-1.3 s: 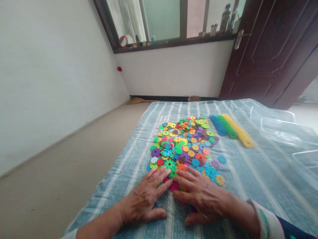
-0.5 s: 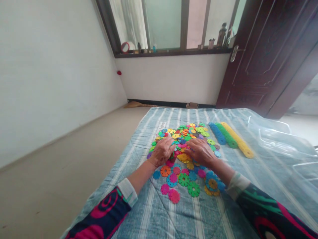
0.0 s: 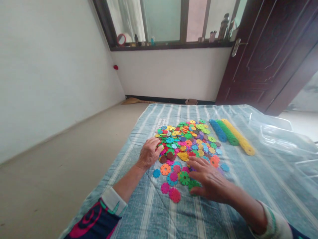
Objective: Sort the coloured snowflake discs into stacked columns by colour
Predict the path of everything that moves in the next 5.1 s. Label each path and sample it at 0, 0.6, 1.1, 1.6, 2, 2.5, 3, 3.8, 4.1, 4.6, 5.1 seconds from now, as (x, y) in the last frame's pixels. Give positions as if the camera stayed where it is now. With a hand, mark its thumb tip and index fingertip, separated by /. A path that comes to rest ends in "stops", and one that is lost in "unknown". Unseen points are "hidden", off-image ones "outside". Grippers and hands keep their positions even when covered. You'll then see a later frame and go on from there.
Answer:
pile of mixed-colour snowflake discs: (185, 153) (187, 144) stops
green snowflake disc: (193, 187) (197, 190) (194, 184) (219, 154) (233, 139) stops
green snowflake disc: hidden hidden hidden hidden hidden hidden hidden (168, 154) (169, 155) (179, 155) (185, 157)
left hand: (161, 146)/(162, 143) (178, 166)/(177, 163) (180, 170)/(180, 167) (174, 158)/(176, 158) (171, 153)/(173, 154) (169, 151)/(170, 152) (168, 151)/(167, 150) (168, 157)/(170, 154) (169, 157)/(172, 156) (178, 157)/(183, 154) (185, 162)/(186, 156)
right hand: (190, 195)/(189, 182) (192, 194)/(195, 190) (196, 183)/(199, 186) unknown

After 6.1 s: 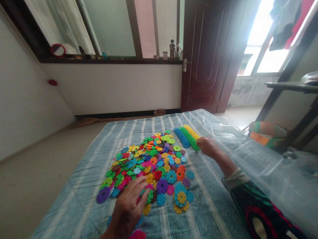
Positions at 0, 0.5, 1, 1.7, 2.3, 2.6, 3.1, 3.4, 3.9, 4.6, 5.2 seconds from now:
green snowflake disc: (148, 196) (148, 196) (148, 196) (148, 196) (148, 196) (148, 196) (148, 196) (148, 200) (154, 194) (200, 144) (199, 147)
left hand: (147, 190)/(149, 185) (146, 190)/(147, 185) (146, 190)/(147, 186) (146, 190)/(147, 187) (145, 189)/(146, 187) (136, 186)/(138, 184) (148, 203)/(147, 194) (147, 201)/(145, 199) (151, 195)/(150, 198) (149, 192)/(151, 192) (148, 192)/(150, 192)
right hand: (199, 145)/(198, 148) (198, 149)/(196, 145) (197, 149)/(196, 145) (197, 150)/(195, 144) (198, 149)/(196, 142) (198, 150)/(195, 145) (182, 158)/(178, 157) (169, 172)/(169, 172) (159, 191)/(160, 199) (202, 144)/(200, 148) (202, 146)/(199, 144)

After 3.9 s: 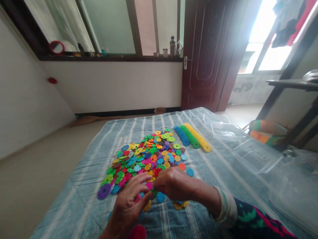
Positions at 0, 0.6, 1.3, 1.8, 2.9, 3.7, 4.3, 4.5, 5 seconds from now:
green snowflake disc: (154, 191) (200, 142) (199, 145) hidden (197, 146) (197, 146) hidden hidden hidden
yellow snowflake disc: hidden hidden hidden hidden (165, 169) (202, 141) (202, 142) (201, 142) hidden
left hand: (151, 191)/(149, 195) (149, 189)/(150, 188) (148, 189)/(150, 189) (147, 187)/(149, 189) (158, 179)/(157, 176) (156, 179)/(157, 180) stops
right hand: (159, 188)/(160, 195) (202, 142)/(200, 146) (202, 144)/(199, 142) (188, 151)/(188, 150) (162, 174)/(160, 173) (200, 143)/(197, 144) (199, 144)/(196, 144) (199, 146)/(196, 143) (200, 150)/(192, 142)

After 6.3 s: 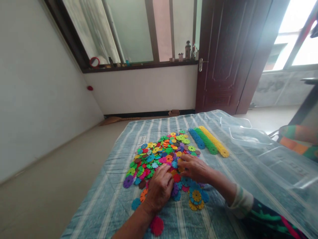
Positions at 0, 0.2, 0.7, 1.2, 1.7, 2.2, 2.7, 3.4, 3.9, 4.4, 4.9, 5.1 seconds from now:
yellow snowflake disc: (180, 161) (177, 165) hidden hidden hidden hidden hidden hidden hidden hidden (186, 167) (187, 166)
green snowflake disc: hidden hidden hidden hidden hidden hidden hidden hidden (151, 174) (155, 168) (174, 166) (174, 166)
left hand: (171, 177)/(172, 180) (172, 178)/(174, 180) (170, 177)/(173, 169) (178, 185)/(181, 184) (160, 173)/(163, 174) (172, 179)/(173, 175) (156, 170)/(159, 172) (147, 182)/(148, 176) (152, 177)/(152, 177) (154, 168)/(155, 173) (167, 173)/(171, 171) (168, 174)/(172, 170)
right hand: (181, 175)/(179, 169) (179, 177)/(179, 175) (178, 173)/(182, 178) (183, 168)/(189, 174) (183, 170)/(183, 172) (181, 173)/(184, 176) (178, 182)/(175, 176) (179, 176)/(182, 178) (180, 174)/(182, 178) (179, 171)/(178, 174) (177, 167)/(175, 171) (177, 168)/(175, 171)

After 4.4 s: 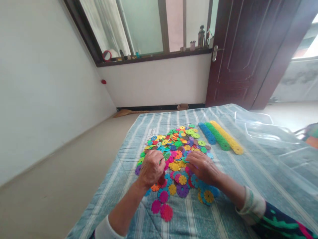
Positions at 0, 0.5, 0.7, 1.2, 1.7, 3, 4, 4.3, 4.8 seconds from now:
yellow snowflake disc: hidden (195, 160) (195, 159) hidden hidden (228, 140) hidden hidden hidden
green snowflake disc: (163, 158) (183, 158) (183, 158) (194, 146) (213, 138) (225, 145) (226, 147) stops
left hand: (162, 159)/(164, 163) (175, 164)/(179, 162) (176, 165)/(180, 162) (170, 161)/(172, 156) (170, 161)/(167, 154) (171, 162)/(170, 156) (179, 170)/(180, 166) (166, 162)/(168, 162) (152, 162)/(151, 163)
right hand: (187, 163)/(186, 166) (186, 159)/(183, 163) (186, 160)/(183, 162) (195, 148)/(194, 152) (214, 137)/(213, 142) (229, 144)/(221, 140) (204, 152)/(203, 153) (201, 157)/(199, 159) (201, 156)/(200, 160)

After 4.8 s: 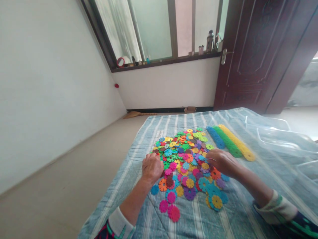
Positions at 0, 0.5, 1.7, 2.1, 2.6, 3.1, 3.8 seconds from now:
yellow snowflake disc: hidden (209, 159) hidden hidden (238, 146) hidden hidden
green snowflake disc: (157, 156) (169, 155) (238, 149) (237, 151) (235, 151) (234, 151) (233, 150)
left hand: (160, 161)/(160, 163) (170, 154)/(172, 159) (192, 169)/(192, 171) (191, 170)/(192, 172) stops
right hand: (209, 160)/(209, 164) (205, 159)/(204, 162) (243, 150)/(238, 151) (243, 150)/(238, 149) (240, 151)/(234, 144) (237, 152)/(227, 146) (236, 152)/(228, 149)

